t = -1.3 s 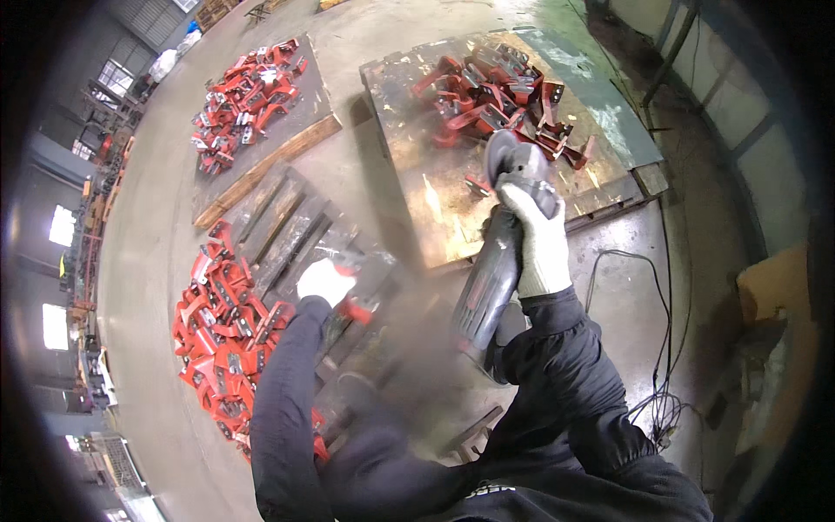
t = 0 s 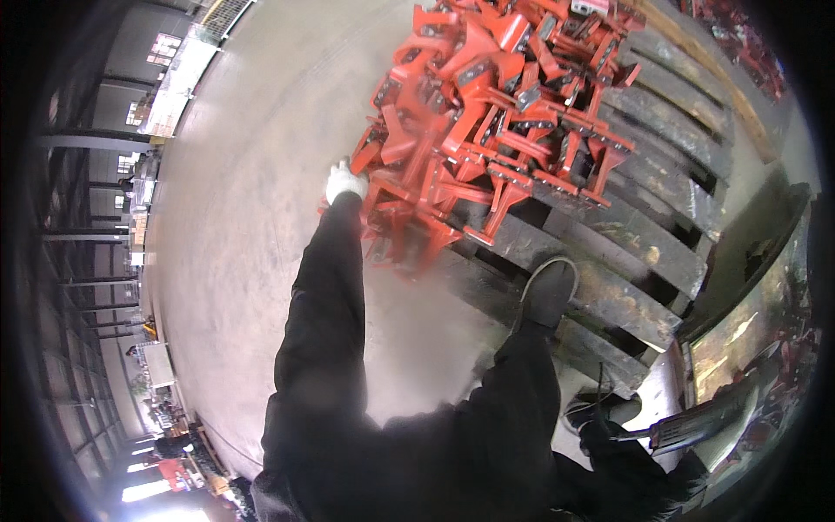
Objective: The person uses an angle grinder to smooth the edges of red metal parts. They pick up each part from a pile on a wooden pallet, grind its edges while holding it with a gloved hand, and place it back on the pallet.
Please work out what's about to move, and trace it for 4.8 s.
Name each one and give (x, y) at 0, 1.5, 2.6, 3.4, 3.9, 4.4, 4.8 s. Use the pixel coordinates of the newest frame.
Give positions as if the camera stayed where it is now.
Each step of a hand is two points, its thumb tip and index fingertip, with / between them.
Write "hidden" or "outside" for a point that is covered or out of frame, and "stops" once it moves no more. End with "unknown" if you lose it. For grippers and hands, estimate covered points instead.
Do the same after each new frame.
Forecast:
angle grinder: (705, 420) (706, 373) (709, 352) (713, 330) (714, 322) (716, 319) (713, 338)
red metal bracket: (357, 167) (684, 242) (677, 247) stops
left hand: (363, 171)/(346, 158) (661, 250)/(665, 221) (655, 249)/(661, 223) (655, 244)/(663, 227) (657, 253)/(662, 230) stops
right hand: (751, 401)/(747, 385) (720, 347)/(729, 337) (716, 317)/(718, 312) (709, 294)/(730, 285) (712, 283)/(730, 274) (708, 296)/(722, 267) (715, 299)/(728, 285)

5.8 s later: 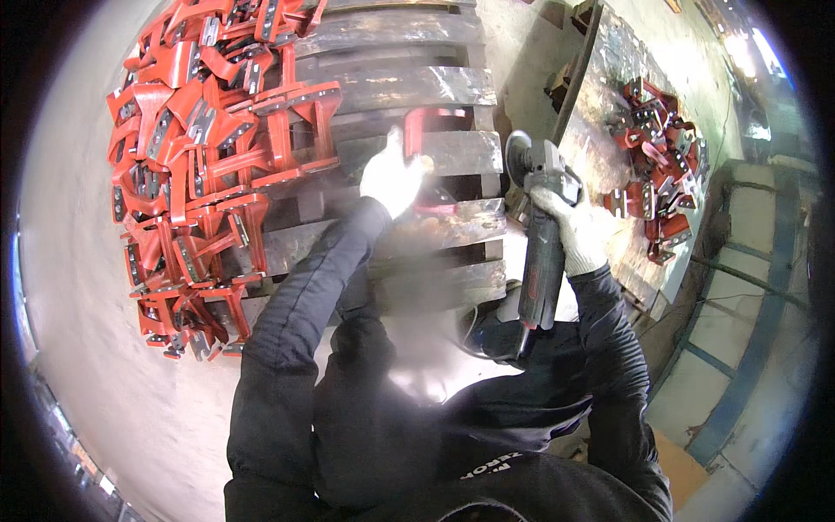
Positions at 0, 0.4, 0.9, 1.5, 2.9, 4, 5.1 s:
angle grinder: (544, 228) (528, 219) (532, 233) (491, 196) (502, 198) (513, 226) (493, 216)
red metal bracket: (424, 154) (448, 215) (442, 208) (474, 233) (441, 210) (410, 186) (425, 180)
left hand: (417, 156)/(395, 130) (440, 206)/(443, 208) (417, 233)/(434, 201) (445, 218)/(465, 213) (404, 204)/(430, 197) (384, 175)/(387, 173) (426, 193)/(430, 174)
right hand: (538, 194)/(554, 172) (503, 198)/(537, 157) (511, 211)/(541, 173) (490, 225)/(502, 173) (497, 232)/(514, 177) (491, 235)/(523, 175) (470, 243)/(500, 173)

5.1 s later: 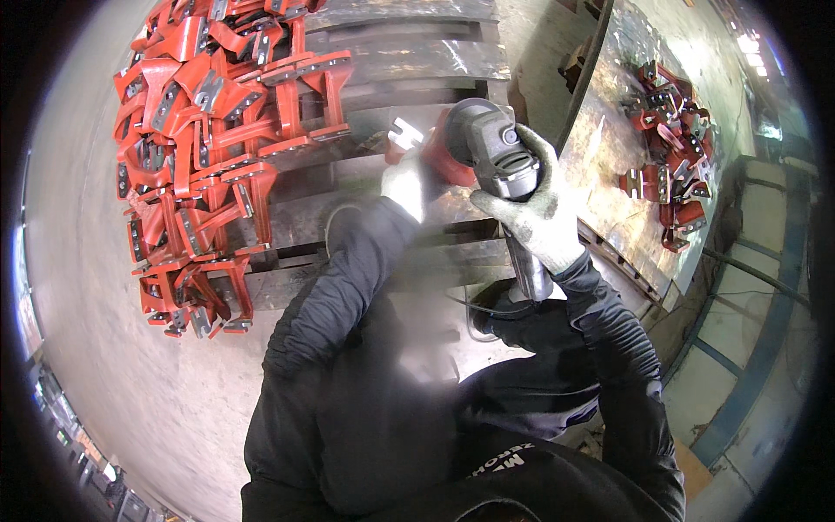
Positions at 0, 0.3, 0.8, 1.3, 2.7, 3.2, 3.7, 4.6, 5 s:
angle grinder: (509, 180) (509, 181) (515, 196) (525, 200) (506, 153) (499, 156) (493, 170) (469, 178) (488, 168)
red metal bracket: (437, 153) (441, 157) (427, 146) (414, 137) (434, 120) (434, 118) (433, 119) (442, 109) (442, 107)
left hand: (438, 166)/(443, 146) (416, 152)/(440, 136) (412, 150)/(428, 144) (383, 138)/(399, 135) (424, 138)/(399, 107) (416, 139)/(406, 98) (419, 137)/(408, 110) (432, 123)/(420, 98) (432, 122)/(418, 99)
right hand: (486, 208)/(516, 138) (484, 215)/(514, 139) (491, 220)/(518, 152) (502, 220)/(531, 155) (472, 133)/(493, 93) (463, 103)/(462, 84) (447, 127)/(468, 93) (450, 191)/(474, 146) (470, 178)/(498, 140)

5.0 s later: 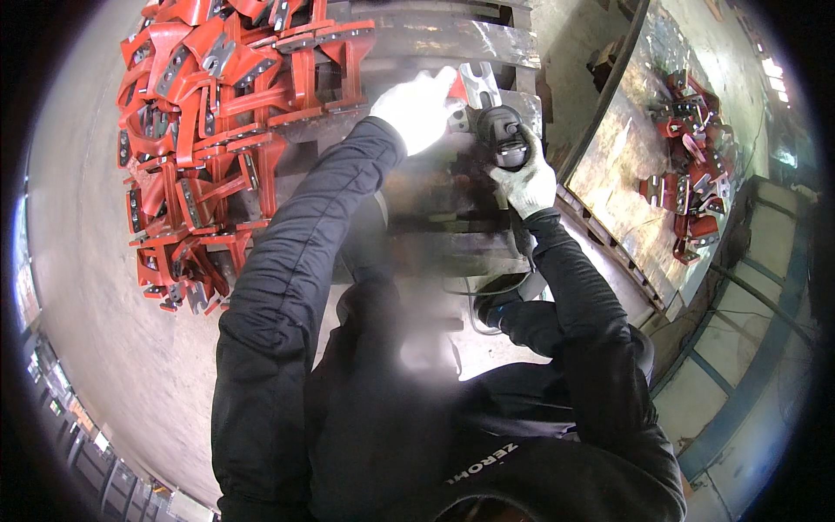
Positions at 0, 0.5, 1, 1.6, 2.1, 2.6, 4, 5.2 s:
angle grinder: (510, 157) (497, 167) (482, 157) (489, 142) (501, 160) (508, 158) (612, 215) (701, 265)
red metal bracket: (468, 89) (470, 89) (472, 88) (468, 89) (467, 91) (471, 90) (458, 97) outside
left hand: (457, 103)/(443, 77) (454, 105)/(445, 74) (455, 107)/(446, 78) (452, 107)/(444, 75) (454, 106)/(442, 79) (458, 107)/(447, 78) (451, 110)/(441, 82) (625, 135)/(599, 118)
right hand: (490, 166)/(522, 129) (456, 136)/(465, 99) (472, 177)/(488, 129) (472, 159)/(497, 114) (475, 121)/(491, 79) (467, 121)/(490, 78) (616, 169)/(626, 158) (746, 265)/(737, 237)

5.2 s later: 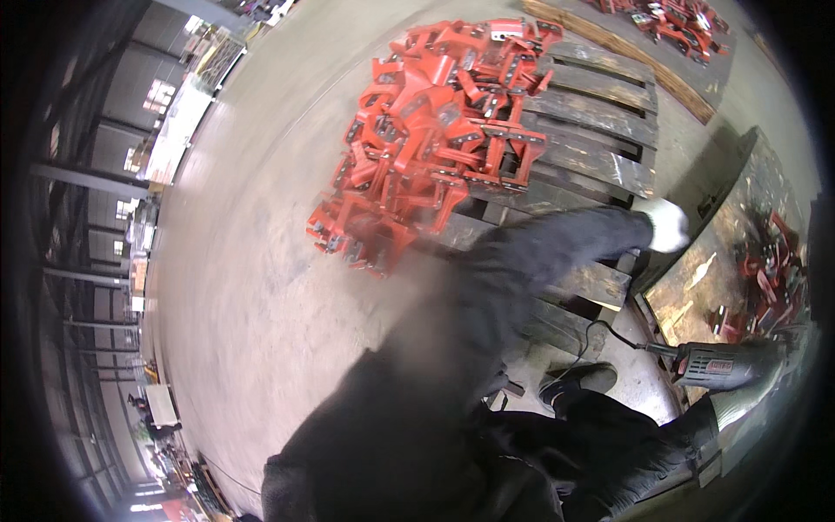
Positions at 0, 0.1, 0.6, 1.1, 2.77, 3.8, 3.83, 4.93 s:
angle grinder: (731, 365) (721, 354) (673, 305) (648, 289) (628, 234) (627, 257) (626, 254) (634, 272)
red metal bracket: hidden hidden (360, 149) (379, 135) (580, 199) (589, 198) stops
left hand: (684, 245)/(670, 234) (602, 201)/(588, 199) (355, 159)/(358, 141) (368, 145)/(378, 139) (564, 210)/(560, 190) (570, 209)/(566, 185) stops
right hand: (773, 363)/(770, 340) (770, 343)/(766, 322) (719, 264)/(714, 250) (685, 245)/(673, 247) (614, 189)/(625, 192) (607, 223)/(637, 206) (606, 222)/(636, 204) (621, 252)/(616, 234)

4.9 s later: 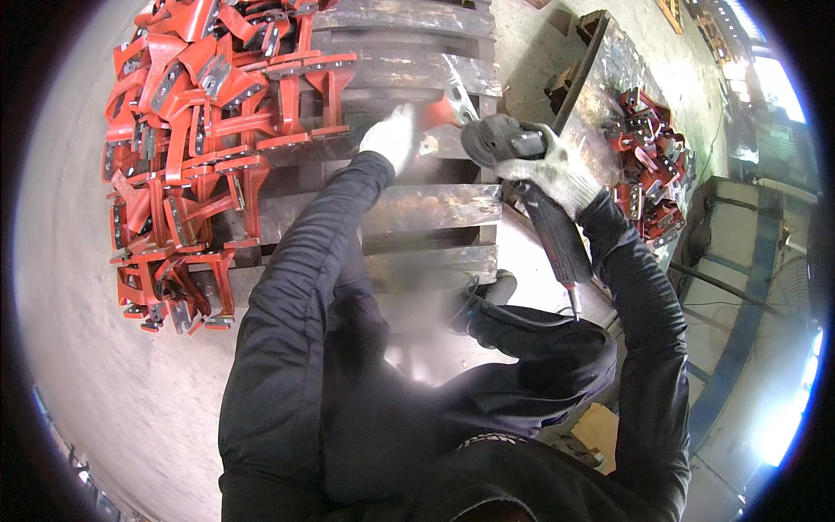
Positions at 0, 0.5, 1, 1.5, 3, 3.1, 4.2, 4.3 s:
angle grinder: (538, 202) (527, 169) (532, 167) (530, 156) (526, 216) (524, 219) (485, 165) (482, 164)
red metal bracket: (438, 114) (436, 116) (437, 115) (437, 116) (451, 196) (447, 193) (465, 202) (466, 204)
left hand: (414, 134)/(405, 108) (415, 134)/(408, 113) (419, 133)/(410, 114) (416, 135)/(409, 113) (440, 190)/(441, 194) (435, 184)/(439, 188) (437, 184)/(456, 182) (439, 185)/(458, 185)
right hand: (514, 180)/(502, 161) (493, 144)/(507, 104) (512, 144)/(490, 128) (505, 115)/(510, 108) (508, 189)/(537, 158) (508, 193)/(537, 160) (478, 207)/(499, 156) (478, 205)/(498, 154)

